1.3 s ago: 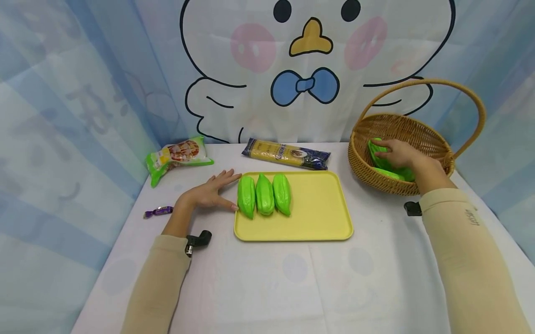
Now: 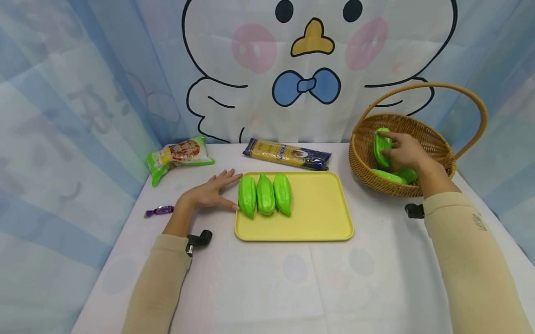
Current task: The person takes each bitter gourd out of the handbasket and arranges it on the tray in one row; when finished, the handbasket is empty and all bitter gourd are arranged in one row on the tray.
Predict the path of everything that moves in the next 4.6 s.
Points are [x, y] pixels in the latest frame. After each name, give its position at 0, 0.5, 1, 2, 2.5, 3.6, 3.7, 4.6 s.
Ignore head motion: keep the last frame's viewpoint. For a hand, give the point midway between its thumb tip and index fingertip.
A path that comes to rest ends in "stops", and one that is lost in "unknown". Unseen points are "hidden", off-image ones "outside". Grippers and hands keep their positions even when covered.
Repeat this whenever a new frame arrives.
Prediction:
green bitter gourd: [382, 148] [383, 136] [374, 136] [332, 152] [319, 159] [302, 186] [302, 187] [300, 193]
right hand: [379, 142] [378, 130] [372, 129] [331, 146] [317, 157] [298, 182] [298, 183] [296, 187]

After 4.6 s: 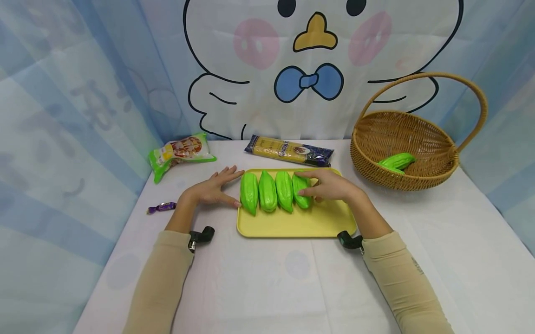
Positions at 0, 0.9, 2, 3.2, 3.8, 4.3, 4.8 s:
right hand: [298, 184] [303, 172] [357, 131] [394, 135] [399, 143] [399, 150] [396, 154]

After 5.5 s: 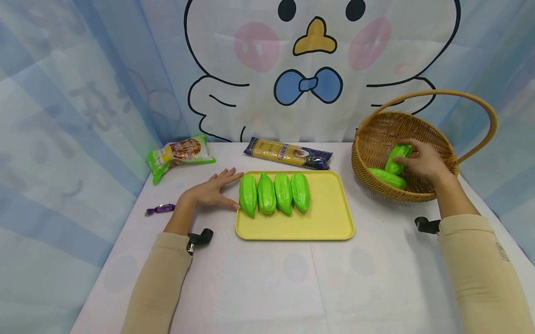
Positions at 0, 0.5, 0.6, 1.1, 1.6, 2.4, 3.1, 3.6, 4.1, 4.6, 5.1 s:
green bitter gourd: [398, 159] [399, 149] [399, 146] [400, 139] [386, 130] [348, 143] [330, 165] [323, 182] [321, 191] [319, 192] [317, 192]
right hand: [395, 150] [396, 139] [396, 136] [397, 130] [385, 123] [350, 139] [329, 159] [320, 175] [318, 183] stops

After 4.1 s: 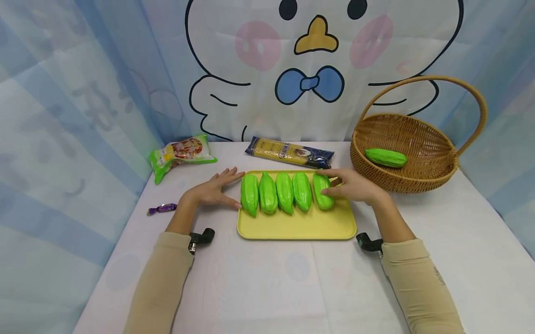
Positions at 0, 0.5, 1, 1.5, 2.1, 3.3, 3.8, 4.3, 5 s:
right hand: [319, 183] [318, 182] [316, 183] [318, 180] [327, 160] [382, 126] [382, 139] [382, 152] [377, 152]

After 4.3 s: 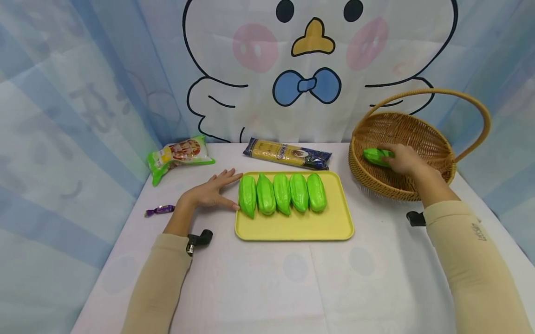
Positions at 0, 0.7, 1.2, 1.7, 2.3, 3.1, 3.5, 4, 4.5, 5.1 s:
green bitter gourd: [380, 158] [379, 161] [380, 156] [380, 148] [375, 137] [342, 169] [339, 177] [336, 185] [336, 189] [335, 193]
right hand: [379, 153] [374, 153] [376, 149] [376, 139] [375, 128] [340, 161] [336, 168] [332, 177] [330, 183] [330, 187]

